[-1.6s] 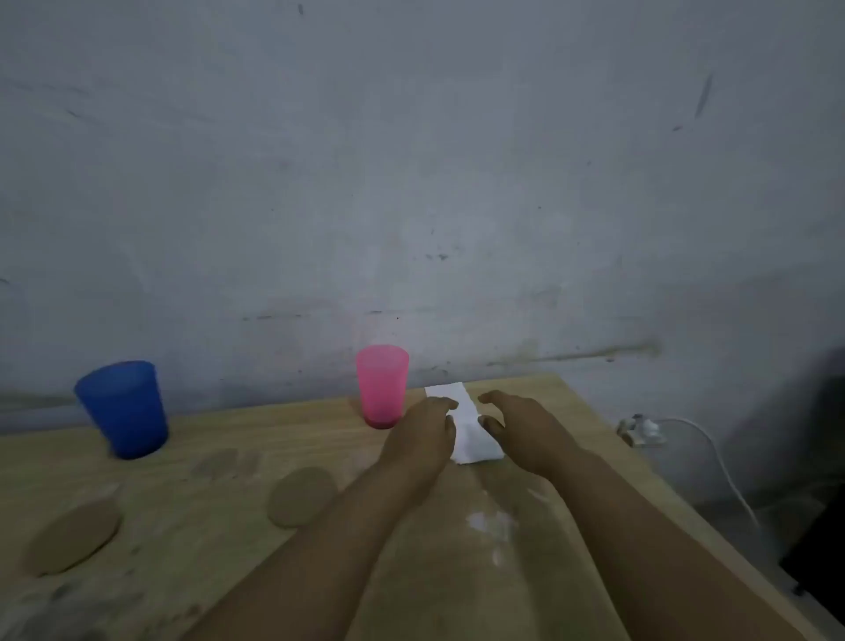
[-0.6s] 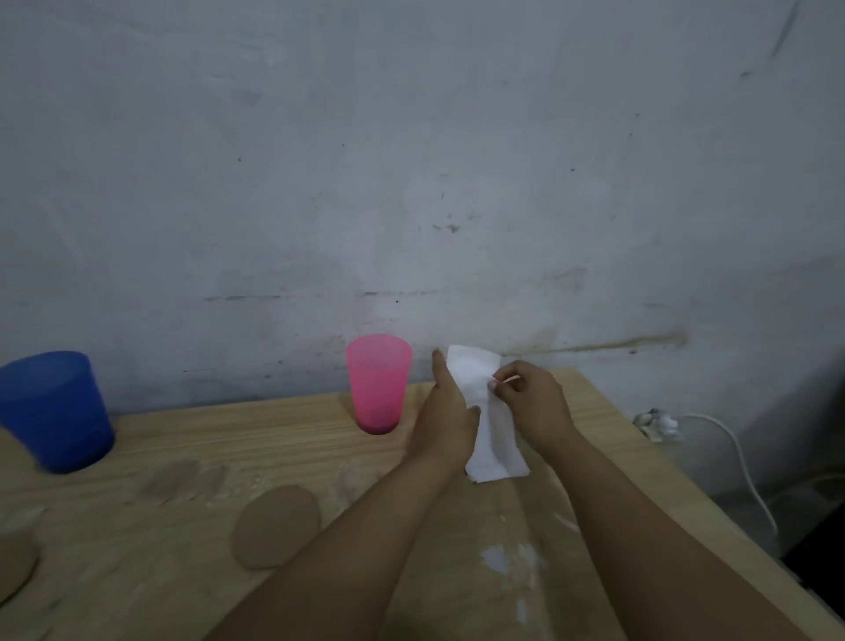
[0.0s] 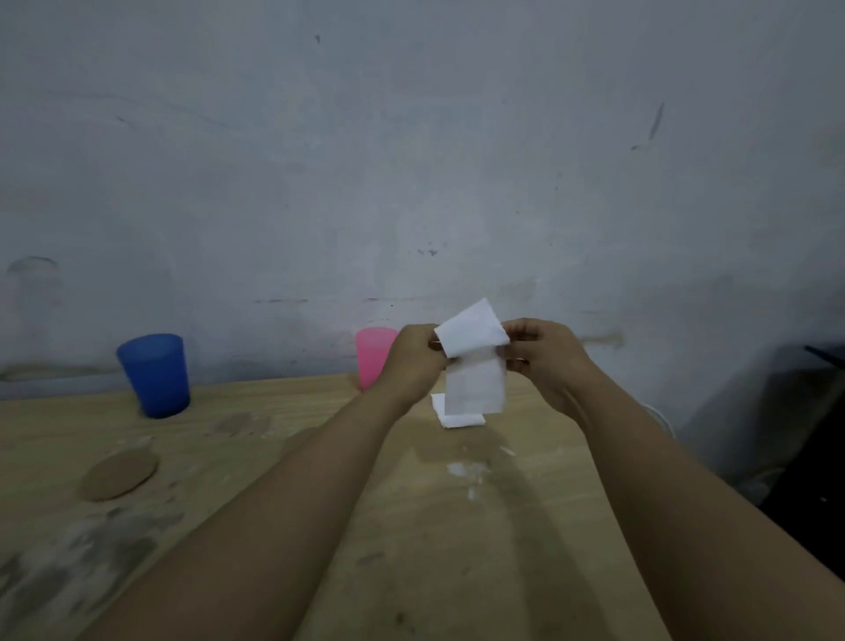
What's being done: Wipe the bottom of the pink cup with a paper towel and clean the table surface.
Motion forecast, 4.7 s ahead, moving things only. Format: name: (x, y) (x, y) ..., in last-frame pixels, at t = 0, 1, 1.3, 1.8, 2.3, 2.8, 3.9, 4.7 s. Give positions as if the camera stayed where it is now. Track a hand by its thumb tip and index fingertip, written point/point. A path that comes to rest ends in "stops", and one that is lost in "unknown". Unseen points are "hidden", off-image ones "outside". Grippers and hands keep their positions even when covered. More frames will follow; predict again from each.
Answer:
pink plastic cup: (374, 357) (374, 357) (374, 357) (375, 359) (370, 326) (363, 321) (354, 319) (349, 325)
white paper towel: (473, 357) (435, 369) (423, 373) (418, 371) (386, 373) (396, 360) (375, 369) (376, 373)
left hand: (456, 353)/(464, 348) (351, 342)/(366, 331) (338, 361)/(338, 335) (385, 378)/(370, 336) (378, 339)/(364, 313) (377, 336)/(357, 307) (366, 333)/(350, 307) (362, 342)/(343, 313)
right hand: (500, 353)/(489, 338) (453, 368)/(442, 367) (438, 379)/(427, 365) (426, 379)/(436, 362) (385, 378)/(385, 355) (427, 354)/(392, 348) (383, 368)/(376, 361) (386, 368)/(377, 361)

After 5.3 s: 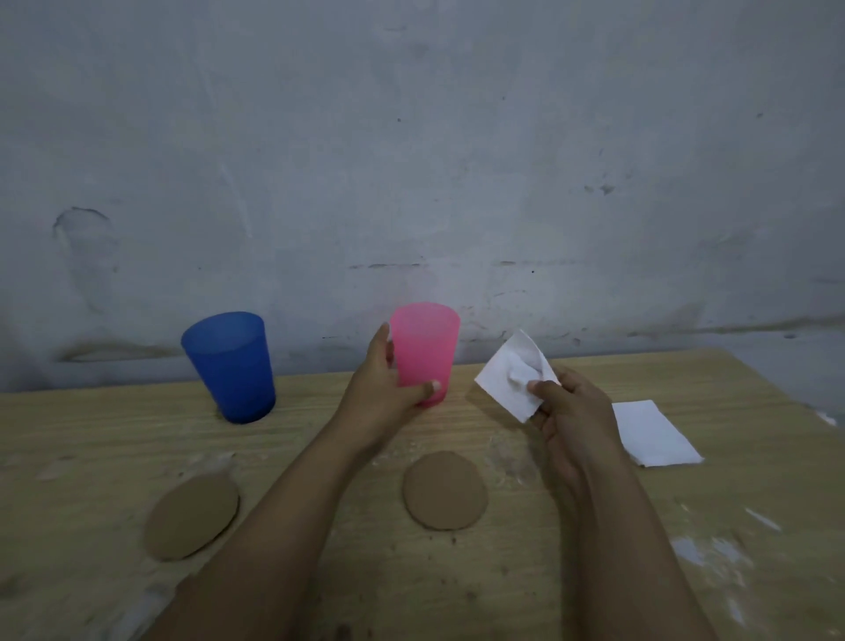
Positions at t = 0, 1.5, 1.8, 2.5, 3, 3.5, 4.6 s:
white paper towel: (516, 375) (541, 384) (581, 358) (522, 384) (508, 383) (530, 388) (542, 393)
left hand: (438, 385)/(395, 321) (492, 368)/(526, 361) (525, 458)/(520, 408) (543, 490)/(513, 420) (547, 523)/(510, 492) (574, 534)/(528, 478) (583, 526)/(521, 454)
right hand: (524, 385)/(518, 371) (555, 375)/(534, 367) (602, 366)/(589, 356) (528, 401)/(513, 383) (524, 401)/(501, 383) (537, 388)/(520, 385) (553, 414)/(526, 390)

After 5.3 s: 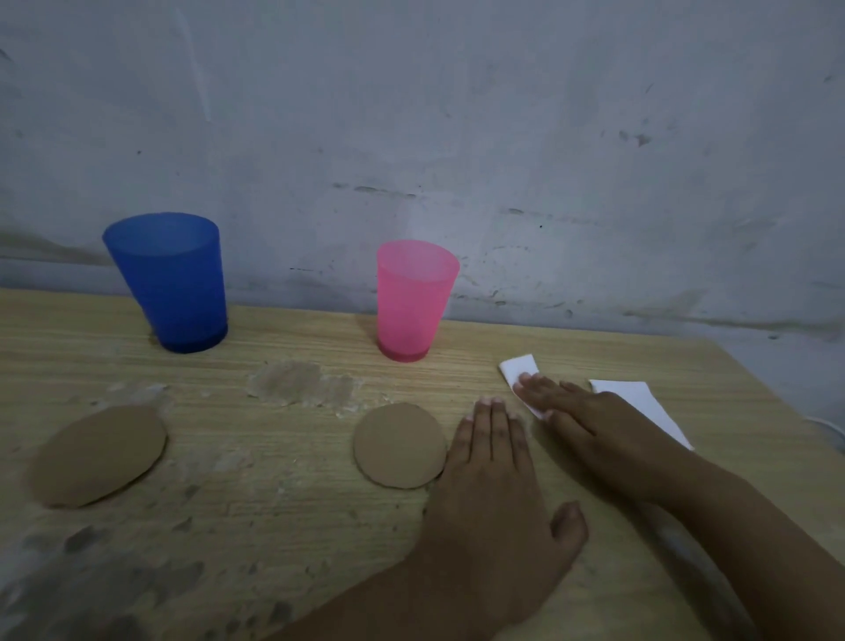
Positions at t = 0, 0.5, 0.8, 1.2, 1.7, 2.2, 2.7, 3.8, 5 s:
white paper towel: (522, 377) (508, 334) (530, 378) (558, 405) (530, 392) (538, 391) (528, 397) (515, 355) (510, 375)
left hand: (573, 494)/(516, 394) (568, 488)/(516, 393) (538, 476)/(505, 428) (537, 427)/(533, 355) (506, 393)/(513, 398) (510, 392)/(528, 380) (533, 393)/(521, 375) (570, 484)/(521, 391) (565, 477)/(508, 392)
right hand: (541, 407)/(506, 373) (517, 360)/(498, 330) (543, 385)/(522, 378) (575, 390)/(536, 385) (553, 388)/(518, 377) (551, 391)/(539, 379) (557, 391)/(530, 383) (524, 379)/(507, 347) (509, 371)/(522, 395)

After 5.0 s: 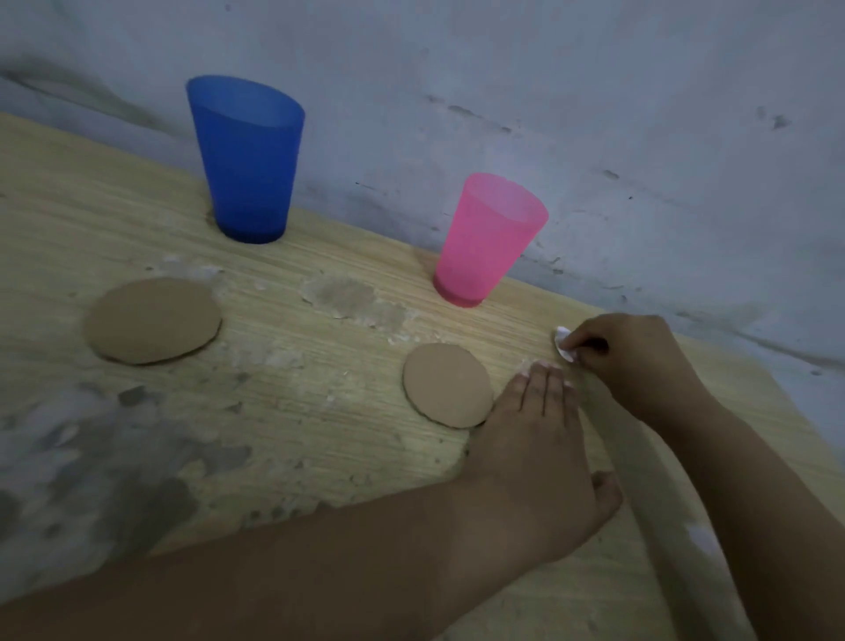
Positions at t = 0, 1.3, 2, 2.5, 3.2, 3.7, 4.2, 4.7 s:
white paper towel: (564, 344) (575, 360) (570, 354) (569, 307) (633, 391) outside hidden hidden
left hand: (607, 454)/(564, 359) (614, 456)/(576, 354) (623, 468)/(577, 360) (616, 463)/(577, 361) (597, 411)/(637, 358) outside unknown
right hand: (563, 340)/(571, 366) (591, 362)/(585, 381) (589, 377)/(579, 386) (575, 310)/(572, 325) (638, 403)/(622, 387) outside unknown

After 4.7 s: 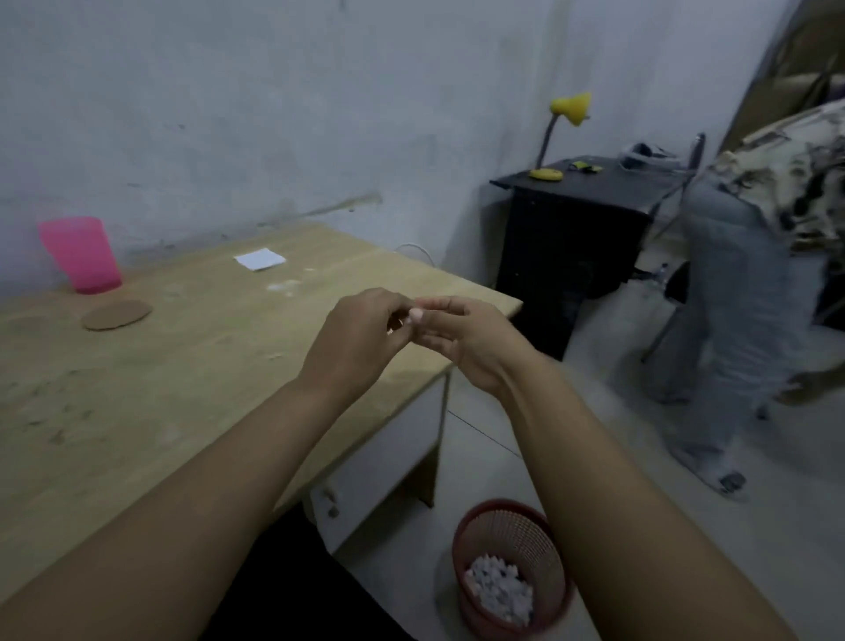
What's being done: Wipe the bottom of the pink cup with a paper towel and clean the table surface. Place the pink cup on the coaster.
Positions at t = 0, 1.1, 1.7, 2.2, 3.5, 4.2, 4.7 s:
white paper towel: (407, 319) (541, 555) hidden hidden hidden hidden hidden
left hand: (415, 320)/(416, 315) (514, 519)/(516, 506) (511, 518)/(510, 490) (496, 412)/(493, 367) (113, 316)/(81, 279) (137, 307)/(65, 286) (135, 314)/(61, 284)
right hand: (412, 314)/(410, 306) (544, 556)/(540, 555) (533, 532)/(536, 521) (487, 419)/(485, 393) (148, 303)/(139, 277) (105, 288)/(117, 251) (61, 270)/(92, 242)

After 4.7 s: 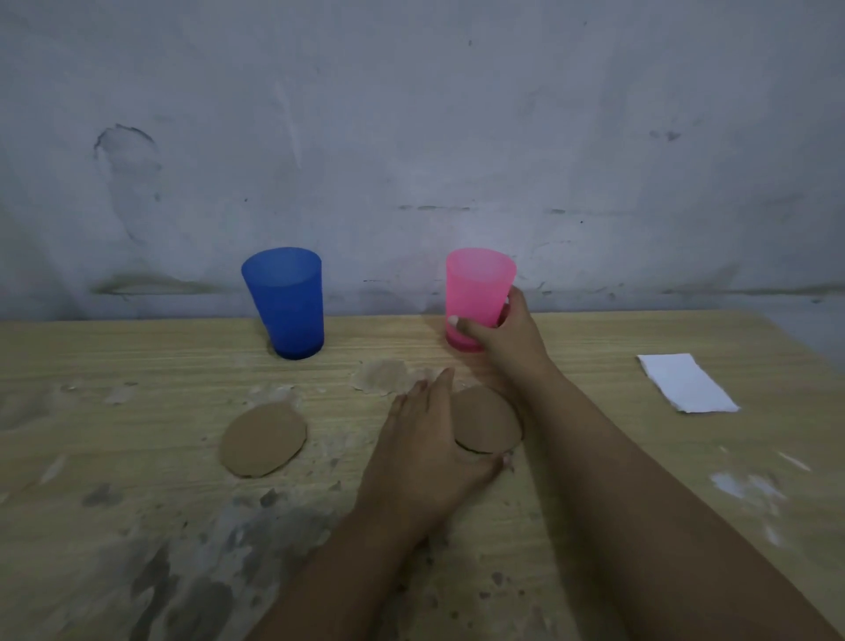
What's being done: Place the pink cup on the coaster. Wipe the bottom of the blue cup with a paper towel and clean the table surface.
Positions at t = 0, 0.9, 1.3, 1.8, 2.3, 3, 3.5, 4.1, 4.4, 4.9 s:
pink plastic cup: (477, 297) (576, 299) (528, 300) (513, 307) stops
round cardboard coaster: (482, 419) (494, 348) (494, 352) stops
white paper towel: (688, 383) (688, 383) (688, 383) (688, 383) (688, 383) (682, 382) (678, 379) (701, 387) (682, 393) (589, 388)
left hand: (517, 451)/(449, 352) (510, 369)/(456, 290) (510, 365)/(450, 304) (505, 362)/(465, 325) (499, 383)/(462, 343) (662, 366)/(656, 345) (653, 371)/(648, 353) (677, 368)/(706, 343) (657, 366)/(690, 337) (553, 388)/(590, 349)
right hand: (451, 320)/(489, 283) (545, 311)/(574, 295) (497, 321)/(530, 288) (485, 334)/(521, 296) (495, 350)/(540, 299) (708, 388)/(704, 369) (701, 391)/(699, 365) (695, 378)/(737, 336) (698, 381)/(705, 365) (591, 389)/(585, 383)

